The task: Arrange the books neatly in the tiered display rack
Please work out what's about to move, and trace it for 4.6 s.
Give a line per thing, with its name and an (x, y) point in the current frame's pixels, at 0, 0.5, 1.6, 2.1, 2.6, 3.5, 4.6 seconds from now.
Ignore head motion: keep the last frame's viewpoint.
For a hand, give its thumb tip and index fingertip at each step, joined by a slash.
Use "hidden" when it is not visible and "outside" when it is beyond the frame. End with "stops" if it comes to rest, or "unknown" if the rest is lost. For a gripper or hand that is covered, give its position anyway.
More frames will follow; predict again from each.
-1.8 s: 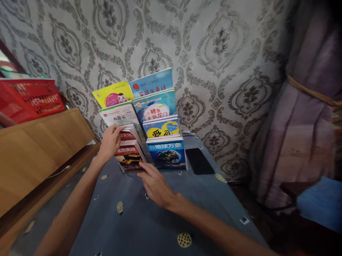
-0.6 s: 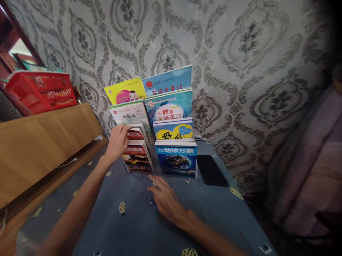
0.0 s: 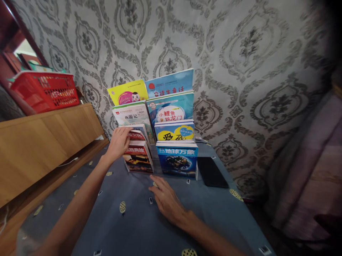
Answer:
pale blue book with a child playing guitar on the cover: hidden (138, 130) hidden hidden hidden (126, 128) (127, 129)
red folk culture book (民俗文化): (135, 136) (135, 137) (136, 138) (135, 138) (137, 138) (126, 136) (126, 136)
left hand: (127, 137)/(134, 130) (126, 137)/(133, 131) (129, 140)/(135, 131) (130, 139)/(135, 131) (130, 139)/(135, 132) (116, 129)/(119, 129) (118, 129)/(119, 130)
right hand: (157, 193)/(148, 190) (156, 189)/(145, 187) (139, 128)/(140, 126) (135, 127)/(138, 129) (136, 128)/(137, 127) (131, 132)/(135, 133) (132, 134)/(133, 135)

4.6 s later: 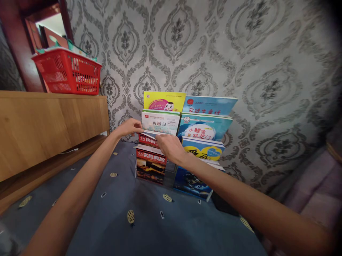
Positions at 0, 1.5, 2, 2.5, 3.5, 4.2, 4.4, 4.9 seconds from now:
pale blue book with a child playing guitar on the cover: (151, 134) (157, 109) (142, 108) (155, 126) (157, 130) (161, 137) stops
left hand: (143, 132)/(142, 132) (152, 89)/(150, 92) (135, 84)/(131, 87) (151, 108)/(147, 111) (155, 115)/(151, 118) (159, 125)/(155, 126) (159, 127)/(155, 129) (158, 130)/(154, 132)
right hand: (159, 141)/(156, 141) (166, 141)/(161, 138) (170, 129)/(166, 129) (172, 125)/(169, 136) (169, 132)/(171, 141) (163, 196)/(153, 187) (164, 198)/(156, 192) (166, 199)/(158, 193)

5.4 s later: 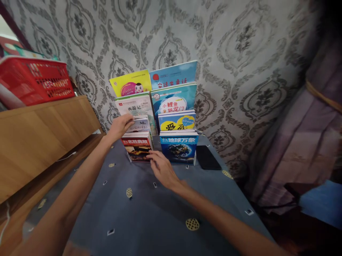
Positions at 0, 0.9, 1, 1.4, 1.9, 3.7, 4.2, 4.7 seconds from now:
left hand: (134, 121)/(134, 123) (125, 129)/(125, 125) (124, 129)/(126, 127) (124, 129)/(125, 130) (124, 128)/(125, 130) (123, 131)/(127, 131) (119, 134)/(124, 132) (123, 139)/(127, 135)
right hand: (152, 160)/(144, 157) (144, 134)/(143, 129) (144, 135)/(143, 130) (143, 136)/(142, 132) (143, 134)/(142, 128) (143, 133)/(144, 118) unknown

